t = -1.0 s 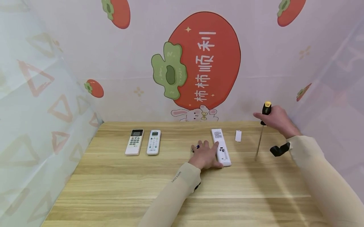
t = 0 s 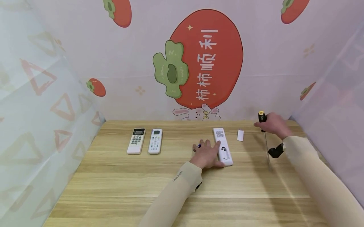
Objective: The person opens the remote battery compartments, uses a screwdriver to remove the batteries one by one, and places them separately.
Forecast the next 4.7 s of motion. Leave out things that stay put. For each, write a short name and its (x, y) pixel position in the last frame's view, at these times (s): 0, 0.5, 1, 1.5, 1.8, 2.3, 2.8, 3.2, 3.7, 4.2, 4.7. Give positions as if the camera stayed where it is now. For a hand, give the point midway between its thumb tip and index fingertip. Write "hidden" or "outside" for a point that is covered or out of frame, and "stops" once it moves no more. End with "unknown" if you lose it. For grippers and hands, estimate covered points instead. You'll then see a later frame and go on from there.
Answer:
black and yellow screwdriver: (265, 134) (262, 140) (261, 142) (260, 144) (259, 144) stops
right hand: (258, 127) (255, 132) (253, 135) (253, 137) (252, 138) (252, 139) (251, 139) (249, 135) (226, 145) (220, 150) (223, 148)

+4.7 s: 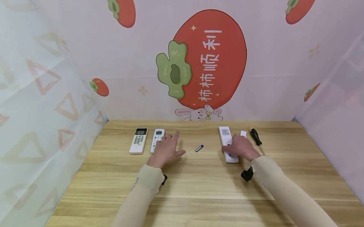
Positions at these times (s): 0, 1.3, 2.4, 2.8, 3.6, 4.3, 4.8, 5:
small rounded white remote: (157, 141) (158, 141) (177, 136) (187, 138) (203, 149) (206, 164) stops
left hand: (179, 142) (157, 140) (175, 138) (185, 140) (199, 151) (201, 165) stops
right hand: (226, 148) (233, 143) (228, 143) (226, 145) (213, 148) (211, 159) (212, 163) (211, 165)

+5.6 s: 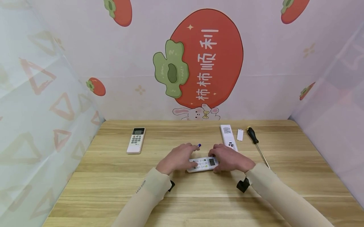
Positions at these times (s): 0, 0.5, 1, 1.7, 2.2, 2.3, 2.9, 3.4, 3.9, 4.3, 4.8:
small rounded white remote: (203, 164) (204, 162) (206, 159) (208, 158) (208, 158) (208, 158) (207, 159) (207, 159) (209, 158) (208, 156) (209, 154)
left hand: (196, 158) (196, 157) (198, 158) (198, 160) (200, 160) (200, 161) (202, 163) (203, 164) (204, 163) (204, 162) (205, 160)
right hand: (209, 165) (210, 161) (211, 156) (210, 154) (212, 153) (213, 153) (215, 154) (214, 155) (217, 152) stops

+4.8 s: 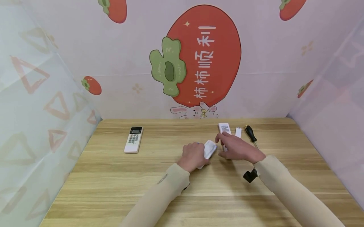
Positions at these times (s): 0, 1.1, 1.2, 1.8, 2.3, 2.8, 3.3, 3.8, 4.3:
left hand: (204, 159) (198, 166) (199, 166) (206, 161) (205, 157) stops
right hand: (216, 149) (215, 151) (215, 152) (215, 152) (214, 153) (209, 155) (207, 158) stops

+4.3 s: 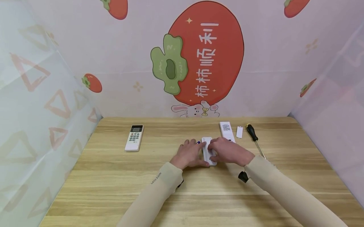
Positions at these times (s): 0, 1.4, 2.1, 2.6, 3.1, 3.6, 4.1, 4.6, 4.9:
white battery cover: (210, 154) (209, 155) (208, 154) (211, 153) (213, 154) (216, 155) (222, 160) (224, 162) (224, 163)
right hand: (207, 157) (205, 159) (204, 160) (206, 158) (209, 158) (212, 158) (220, 161) (222, 164) (222, 163)

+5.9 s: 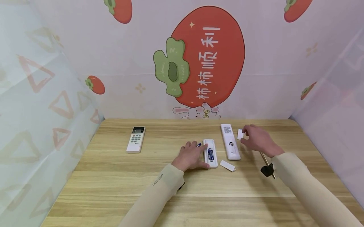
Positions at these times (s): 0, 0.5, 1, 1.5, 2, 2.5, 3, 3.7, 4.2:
black and yellow screwdriver: (259, 146) (259, 146) (259, 144) (259, 145) (258, 146) (257, 144) (252, 135) (245, 129) (244, 128)
right hand: (241, 138) (247, 132) (251, 139) (251, 142) (251, 142) (249, 136) (242, 128) (239, 119) (240, 117)

